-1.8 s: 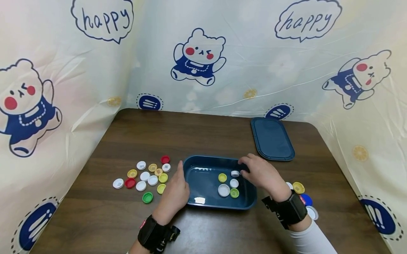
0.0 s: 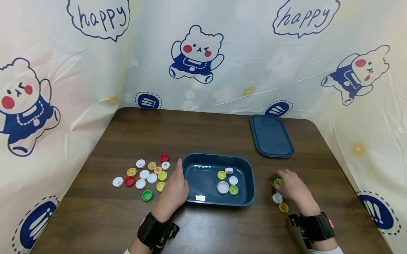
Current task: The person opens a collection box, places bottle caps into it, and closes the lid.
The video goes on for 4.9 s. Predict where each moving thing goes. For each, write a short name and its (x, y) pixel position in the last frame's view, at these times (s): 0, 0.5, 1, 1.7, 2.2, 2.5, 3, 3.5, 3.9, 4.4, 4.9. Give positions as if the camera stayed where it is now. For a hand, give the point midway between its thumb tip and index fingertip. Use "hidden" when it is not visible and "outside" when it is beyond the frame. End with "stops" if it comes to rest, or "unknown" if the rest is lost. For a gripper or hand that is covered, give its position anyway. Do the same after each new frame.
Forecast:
light green bottle cap: (278, 182) (278, 180) (266, 170) (243, 174) (233, 187) (233, 189) (233, 192) (232, 199) stops
right hand: (269, 182) (269, 181) (257, 171) (234, 176) (225, 190) (224, 194) (224, 195) (247, 175) (288, 177) (291, 182) (289, 183)

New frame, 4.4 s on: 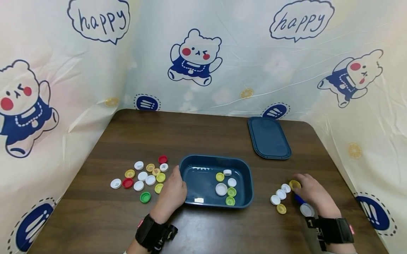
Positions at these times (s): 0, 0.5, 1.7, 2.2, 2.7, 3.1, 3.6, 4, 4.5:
large gold bottle cap: (295, 185) (295, 185) (266, 170) (238, 174) (233, 181) (232, 182) (235, 180) stops
right hand: (288, 183) (287, 185) (257, 171) (230, 176) (225, 182) (225, 181) (235, 172) (256, 170) (276, 181)

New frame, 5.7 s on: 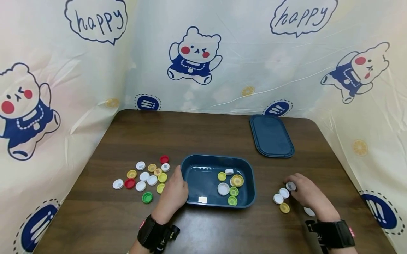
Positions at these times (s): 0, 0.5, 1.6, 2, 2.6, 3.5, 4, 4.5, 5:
white bottle cap: (291, 186) (287, 179) (230, 182) (222, 194) (219, 200) stops
right hand: (283, 189) (279, 182) (222, 186) (214, 197) (215, 198) (270, 182) (277, 193) (275, 196) (275, 189)

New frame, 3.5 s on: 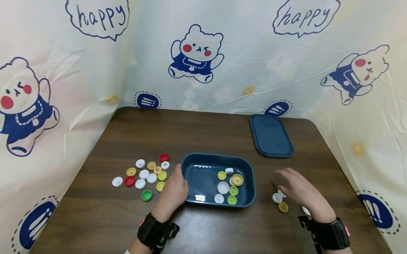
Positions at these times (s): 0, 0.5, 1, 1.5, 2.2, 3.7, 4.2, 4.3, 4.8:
white bottle cap: (282, 193) (282, 193) (283, 192) (283, 185) (247, 167) (211, 172) stops
right hand: (270, 181) (277, 192) (274, 195) (275, 188) (239, 171) (203, 175) (205, 168) (208, 164) (240, 162)

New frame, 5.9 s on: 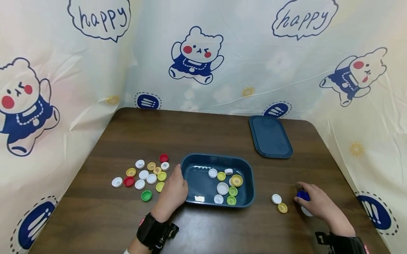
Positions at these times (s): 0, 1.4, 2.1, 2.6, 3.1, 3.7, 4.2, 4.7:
blue bottle cap: (303, 195) (290, 179) (244, 158) (216, 169) (208, 182) stops
right hand: (291, 191) (281, 180) (235, 160) (209, 172) (201, 186) (201, 182) (218, 170) (261, 172)

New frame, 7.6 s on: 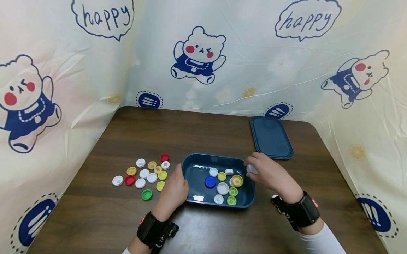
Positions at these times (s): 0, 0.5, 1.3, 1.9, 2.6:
large white bottle cap: (252, 169) (217, 182) (207, 192) stops
right hand: (240, 172) (207, 186) (198, 197) (213, 177) (258, 181)

